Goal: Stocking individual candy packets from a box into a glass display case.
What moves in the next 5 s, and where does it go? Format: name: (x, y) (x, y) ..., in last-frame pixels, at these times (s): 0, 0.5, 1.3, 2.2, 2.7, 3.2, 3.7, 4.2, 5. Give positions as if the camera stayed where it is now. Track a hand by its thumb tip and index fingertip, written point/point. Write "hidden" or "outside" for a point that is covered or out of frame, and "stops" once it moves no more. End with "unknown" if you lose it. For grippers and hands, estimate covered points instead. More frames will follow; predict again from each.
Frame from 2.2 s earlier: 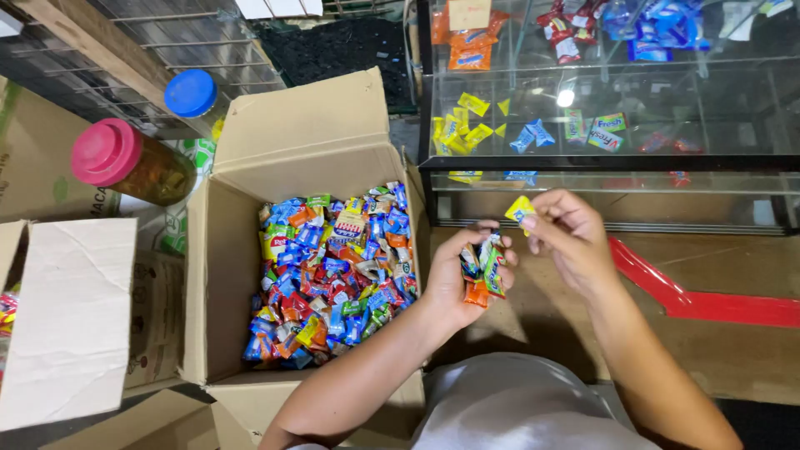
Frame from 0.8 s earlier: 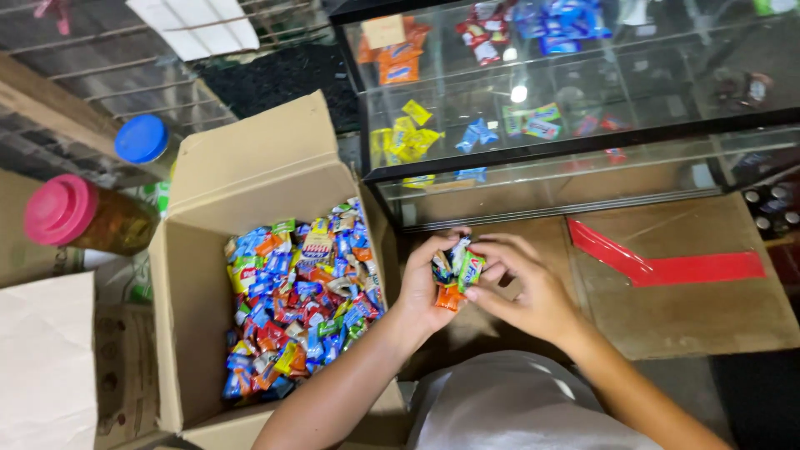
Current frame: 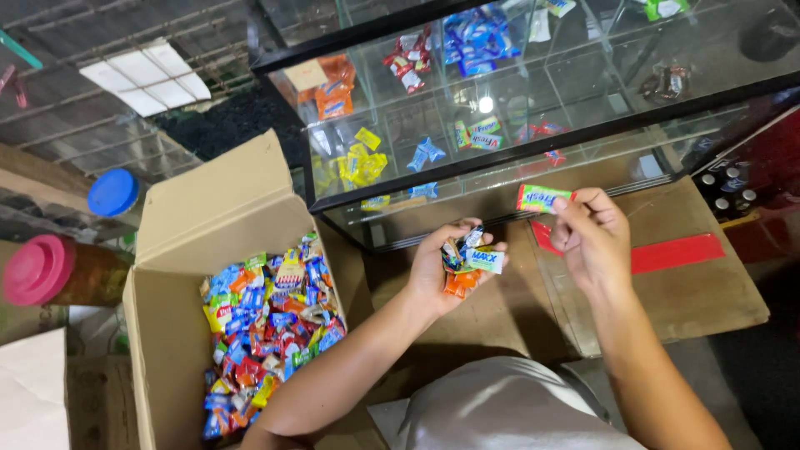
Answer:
handful of assorted candy packets: (468, 261) (470, 257) (481, 259) (483, 254) (476, 250) (470, 253) (476, 254) (486, 254) (488, 261)
green Fresh candy packet: (542, 199) (495, 134) (491, 117) stops
pale green Maxx candy packet: (485, 260) (485, 259) (499, 262) (530, 224) (633, 17) outside (595, 16) stops
blue and white candy packet: (472, 236) (474, 232) (485, 235) (494, 225) (490, 217) (483, 220) (488, 220) (501, 225) (552, 197)
left hand: (461, 229)/(475, 225) (464, 225)/(476, 221) (475, 226)/(489, 223) (479, 225)/(491, 221) (472, 220)/(484, 216) (467, 225)/(476, 220) (468, 224)/(483, 217) (477, 220)/(501, 213) (485, 225)/(502, 223)
right hand: (564, 203)/(573, 203) (516, 152)/(516, 140) (542, 232)/(540, 220) (557, 228)/(552, 212) (661, 23)/(661, 13) outside (647, 64)/(642, 62) (536, 216)/(530, 199) (576, 199)/(574, 190)

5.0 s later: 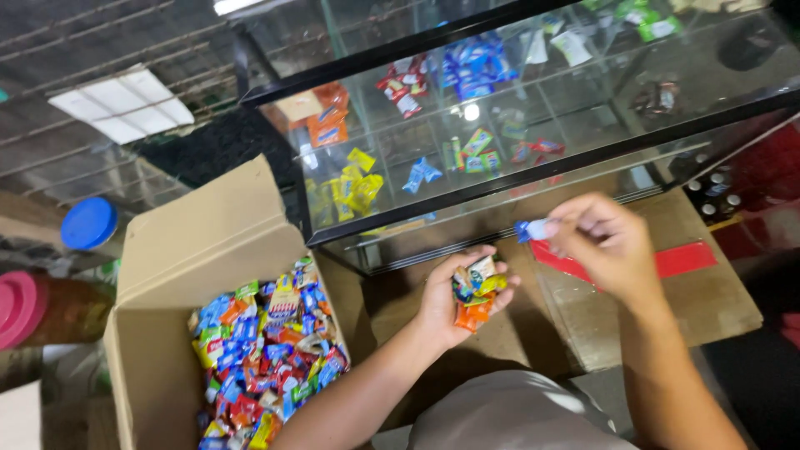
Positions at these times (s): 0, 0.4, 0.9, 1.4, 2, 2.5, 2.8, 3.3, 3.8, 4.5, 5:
handful of assorted candy packets: (476, 291) (470, 290) (466, 290) (469, 291) (472, 287) (473, 288) (472, 292) (474, 295) (487, 294) (558, 288) (577, 267)
blue and white candy packet: (534, 230) (558, 139) (548, 118) (552, 224) (565, 227) (582, 202) (617, 162) (596, 120) (628, 141) stops
black and blue candy packet: hidden hidden hidden hidden hidden hidden (451, 287) (455, 289) (467, 287) (544, 288) (566, 272)
left hand: (471, 256)/(488, 252) (464, 257)/(480, 252) (457, 257)/(475, 251) (466, 258)/(482, 255) (466, 254)/(484, 250) (467, 255)/(486, 249) (467, 259)/(491, 249) (469, 259)/(498, 249) (483, 258)/(513, 249) (569, 243)/(593, 253) (584, 225)/(618, 232)
right hand: (559, 228)/(556, 219) (586, 137)/(582, 125) (565, 121)/(570, 105) (573, 230)/(572, 222) (586, 237)/(585, 226) (604, 213)/(602, 204) (637, 171)/(641, 164) (615, 131)/(615, 120) (605, 219)/(600, 211) (574, 306)/(567, 273) (599, 287)/(601, 262)

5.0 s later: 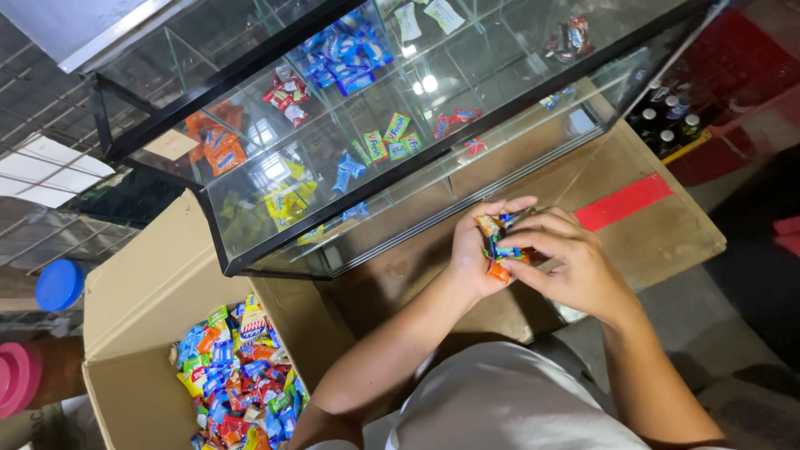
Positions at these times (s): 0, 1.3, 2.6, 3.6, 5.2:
handful of assorted candy packets: (500, 246) (507, 233) (457, 265) (412, 303) (458, 240)
black and blue candy packet: (505, 247) (487, 94) stops
blue Mentos candy packet: hidden (512, 207) (453, 85) hidden hidden
cream and brown candy packet: hidden (522, 218) (469, 244) (418, 278) hidden
white and brown candy packet: hidden (481, 224) (432, 260) (384, 302) (431, 230)
white and brown candy packet: hidden hidden hidden (402, 299) (448, 230)
green Fresh candy packet: hidden (496, 247) (452, 282) (411, 321) (452, 256)
yellow candy packet: hidden (531, 230) (479, 253) (430, 285) (479, 225)
left hand: (498, 203)/(532, 202) (489, 194)/(529, 174) (429, 228)/(470, 200) (379, 270)/(409, 234) (432, 199)/(470, 172)
right hand: (511, 268)/(504, 244) (576, 135)/(573, 124) (486, 72)/(498, 77) (380, 214)/(375, 210) outside

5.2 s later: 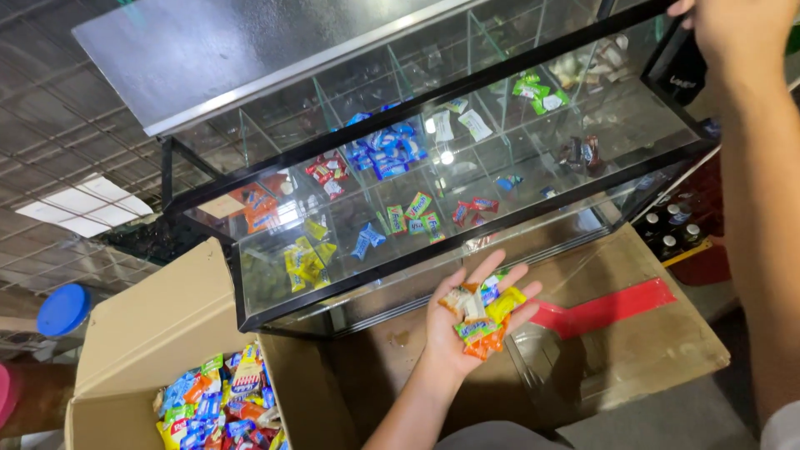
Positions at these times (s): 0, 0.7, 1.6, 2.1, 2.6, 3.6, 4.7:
handful of assorted candy packets: (482, 315) (515, 344) (521, 321) (523, 311) (531, 307) (531, 319) (519, 314)
white and brown candy packet: (458, 301) (498, 312) outside hidden hidden hidden hidden
white and brown candy packet: (474, 304) hidden (513, 307) (514, 298) (520, 292) (577, 168) hidden
green Fresh candy packet: (475, 330) (516, 346) (509, 332) (510, 323) (516, 321) (515, 328) (504, 323)
yellow candy packet: (505, 304) hidden (544, 312) (546, 302) (555, 296) (553, 312) (537, 306)
left hand: (462, 272)/(500, 252) (505, 277)/(547, 278) (504, 271)/(546, 262) (506, 263)/(547, 254) (510, 253)/(556, 241) (496, 257)/(558, 253) (485, 258)/(541, 252)
right hand: outside/(683, 12) (504, 336)/(482, 304) outside outside (591, 226)/(575, 209) (597, 189)/(592, 167) (652, 97)/(651, 75)

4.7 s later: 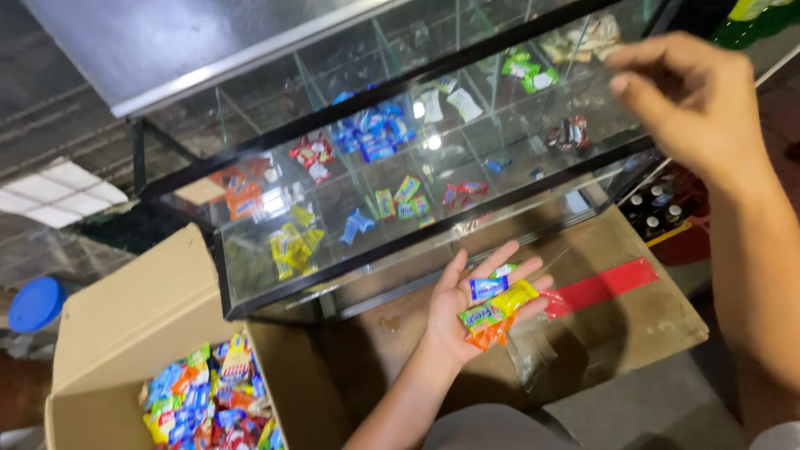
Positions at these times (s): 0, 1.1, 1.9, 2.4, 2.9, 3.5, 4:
handful of assorted candy packets: (496, 306) (427, 366) (409, 379) (396, 397) (393, 426) (386, 414) (382, 402)
green Fresh candy packet: (481, 316) (416, 285) hidden hidden hidden hidden hidden
yellow candy packet: (514, 297) (437, 343) (419, 354) (401, 369) (325, 319) hidden hidden
orange candy packet: hidden (436, 379) (419, 392) (408, 404) (406, 432) (399, 423) (396, 415)
orange candy packet: hidden (421, 393) (403, 407) (393, 420) outside (387, 439) (382, 429)
blue Mentos candy packet: (489, 288) (417, 354) (398, 368) (385, 384) (385, 412) (377, 402) (374, 388)
left hand: (462, 251)/(516, 244) (387, 327)/(429, 308) (366, 343)/(408, 320) (357, 354)/(395, 332) (353, 390)/(389, 362) (344, 383)/(378, 354) (342, 362)/(378, 340)
right hand: (620, 84)/(619, 60) (430, 273)/(424, 272) (428, 276)/(421, 271) (402, 384)/(389, 372) (333, 329)/(324, 321) (314, 320)/(299, 299) outside/(366, 428)

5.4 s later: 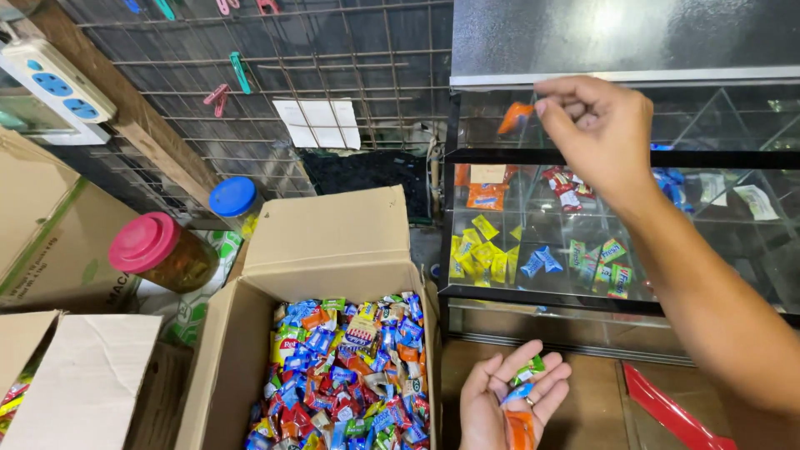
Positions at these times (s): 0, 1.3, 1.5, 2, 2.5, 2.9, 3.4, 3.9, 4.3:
handful of assorted candy packets: (522, 400) (514, 376) (511, 372) (518, 370) (522, 365) (534, 394) (545, 359) (543, 357) (548, 360)
orange candy packet: (520, 430) (512, 402) (517, 335) (501, 111) hidden hidden hidden hidden hidden
blue Mentos candy packet: (518, 392) (503, 380) (509, 380) (512, 384) (519, 384) (534, 404) (588, 281) (625, 90) (672, 89)
left hand: (496, 357)/(535, 346) (490, 344)/(532, 330) (490, 346)/(528, 335) (491, 350)/(529, 334) (484, 339)/(528, 317) (502, 344)/(554, 330) (502, 341)/(552, 331) (503, 338)/(552, 330) (507, 342)/(558, 334)
right hand: (544, 106)/(541, 90) (530, 422)/(508, 398) (527, 351)/(507, 328) (528, 106)/(527, 80) (555, 270)/(546, 257) (549, 423)/(518, 391) (601, 290)/(591, 272) (629, 86)/(632, 81) (688, 64)/(689, 61)

